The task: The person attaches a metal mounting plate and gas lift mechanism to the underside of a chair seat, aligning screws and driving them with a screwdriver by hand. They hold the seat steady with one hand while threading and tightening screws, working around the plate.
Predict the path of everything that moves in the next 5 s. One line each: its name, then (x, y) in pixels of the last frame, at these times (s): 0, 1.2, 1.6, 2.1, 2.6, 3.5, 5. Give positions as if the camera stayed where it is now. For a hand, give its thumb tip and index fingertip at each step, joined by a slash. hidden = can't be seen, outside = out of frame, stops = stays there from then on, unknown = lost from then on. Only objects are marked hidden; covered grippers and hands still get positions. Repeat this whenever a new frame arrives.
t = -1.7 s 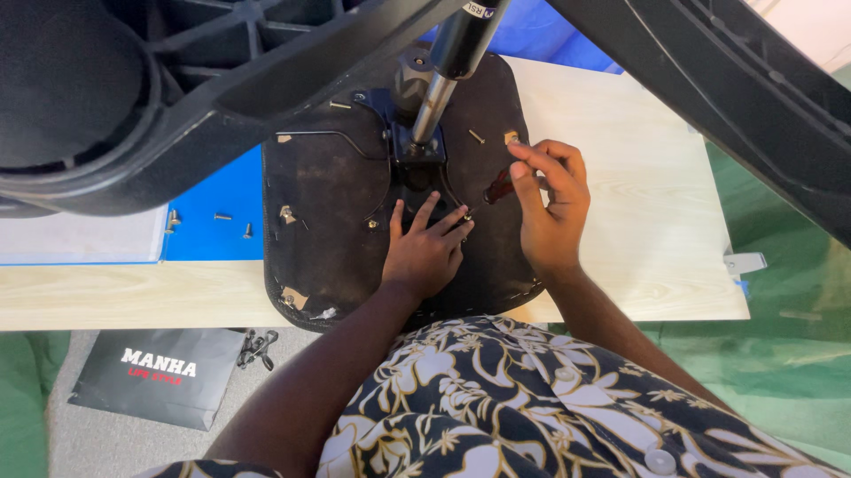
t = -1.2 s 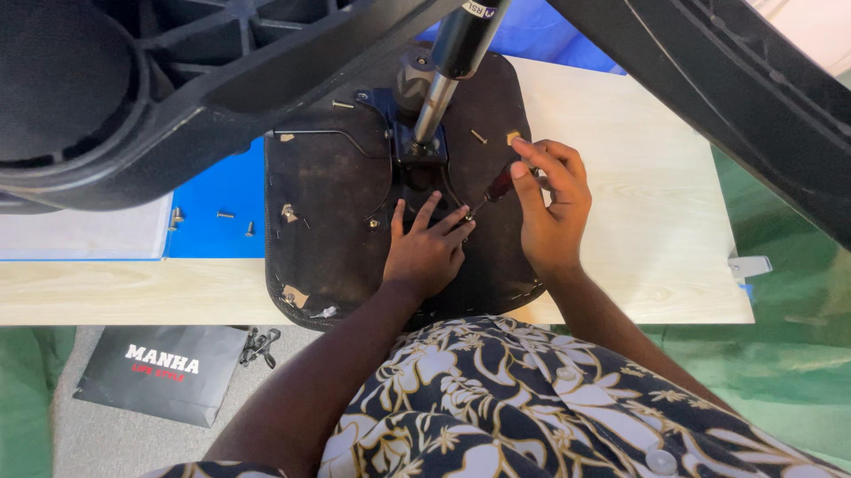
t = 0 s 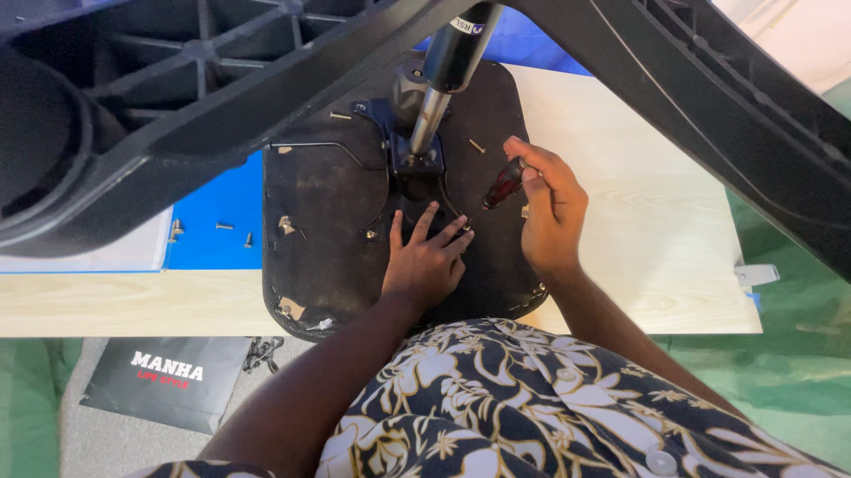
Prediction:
right hand: (528, 171)/(514, 146) (512, 172)/(509, 150) (515, 174)/(511, 149) (511, 176)/(509, 152) stops

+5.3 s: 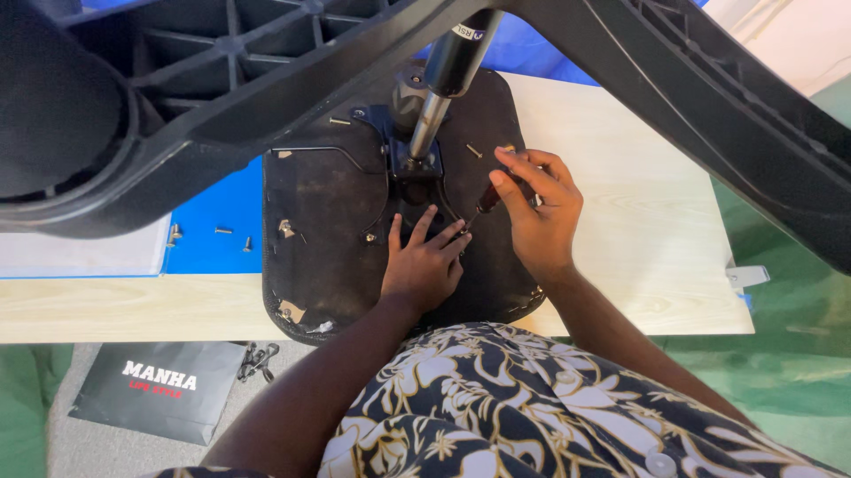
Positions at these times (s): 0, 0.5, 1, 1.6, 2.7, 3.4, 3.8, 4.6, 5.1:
screwdriver with dark red handle: (492, 195) (500, 204) (499, 210) (504, 202) (508, 211) (508, 214) (513, 223) (512, 216) (451, 230)
left hand: (454, 262)/(466, 237) (454, 258)/(465, 234) (456, 258)/(464, 236) (456, 252)/(466, 230) (458, 251)/(467, 228) (459, 251)/(467, 230) (466, 261)/(468, 252) (437, 243)/(438, 235) (324, 207)/(323, 202)
right hand: (494, 177)/(499, 153) (503, 218)/(499, 202) (500, 211)/(510, 203) (509, 215)/(513, 205) (503, 219)/(516, 207) (502, 223)/(526, 218) (507, 225)/(538, 233) (507, 223)/(522, 235) (444, 244)/(454, 243)

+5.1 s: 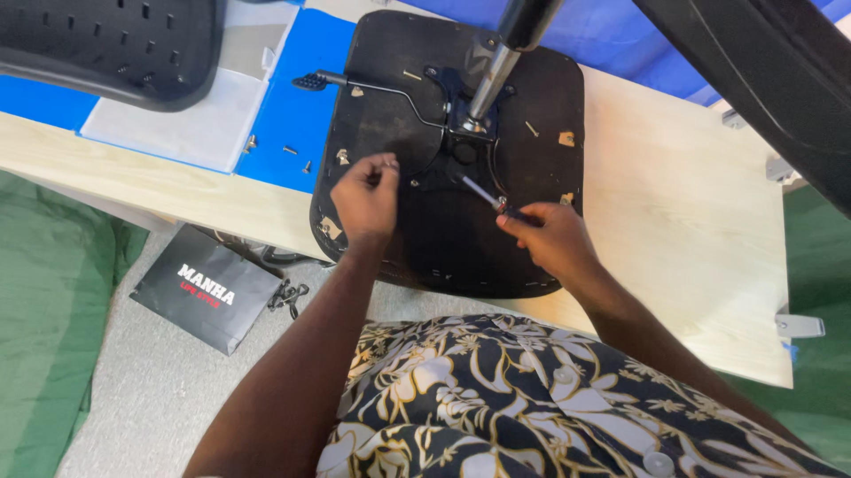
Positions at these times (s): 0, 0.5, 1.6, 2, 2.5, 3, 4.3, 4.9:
screwdriver with dark red handle: (508, 211) (452, 180) (488, 141) (487, 136) (480, 134) (482, 122) (485, 72) (482, 51)
metal screw: (412, 76) (412, 76) (412, 76) (412, 76) hidden hidden (430, 75) (410, 47)
left hand: (391, 162)/(391, 158) (338, 74)/(344, 70) (423, 110)/(433, 108) (431, 100)/(436, 97) (448, 100)/(443, 92) (447, 89)/(447, 95) (448, 103)/(446, 95) (448, 97)/(448, 90)
right hand: (499, 222)/(508, 225) (447, 193)/(456, 199) (483, 158)/(494, 158) (480, 151)/(495, 146) (472, 151)/(487, 147) (475, 141)/(491, 139) (501, 71)/(529, 60) (511, 36)/(524, 10)

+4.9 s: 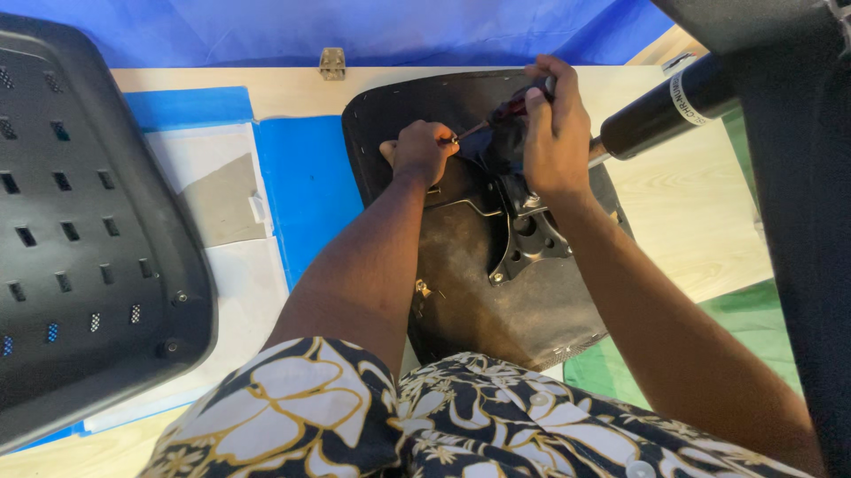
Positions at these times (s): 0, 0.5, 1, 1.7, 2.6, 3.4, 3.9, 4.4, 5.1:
screwdriver with dark red handle: (505, 112) (494, 102) (484, 93) (476, 88) (480, 99) (473, 93) stops
metal screw: (449, 141) (445, 139) (441, 134) (441, 132) (447, 142) (440, 134) stops
left hand: (455, 150)/(453, 143) (453, 148)/(447, 141) (448, 144)/(443, 137) (449, 141)/(435, 135) (449, 172)/(449, 143) (450, 192)/(441, 132) stops
right hand: (533, 90)/(538, 62) (504, 77)/(524, 36) (505, 57)/(511, 22) (488, 55)/(492, 21) (493, 65)/(494, 34) (491, 67)/(493, 29) (491, 63)/(489, 25) (482, 62)/(478, 28) (488, 66)/(480, 30)

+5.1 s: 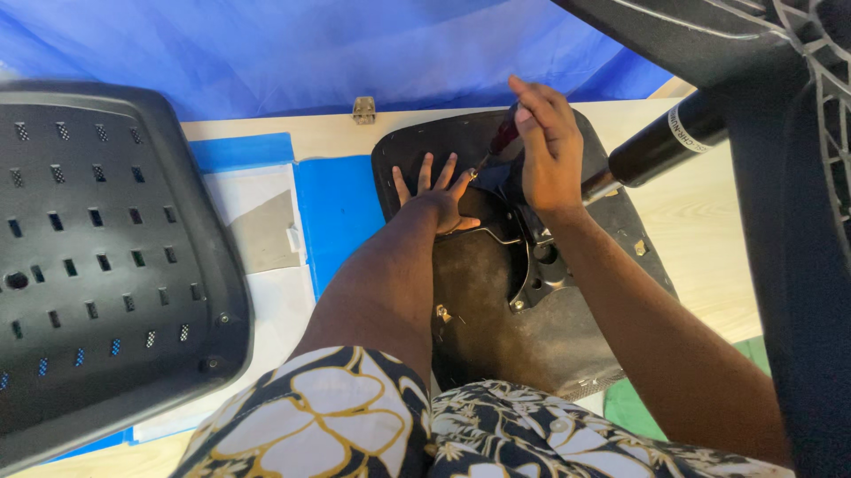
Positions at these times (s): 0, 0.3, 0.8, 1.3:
right hand: (520, 112)/(512, 82) (509, 113)/(514, 86) (500, 120)/(501, 91) (505, 122)/(500, 99)

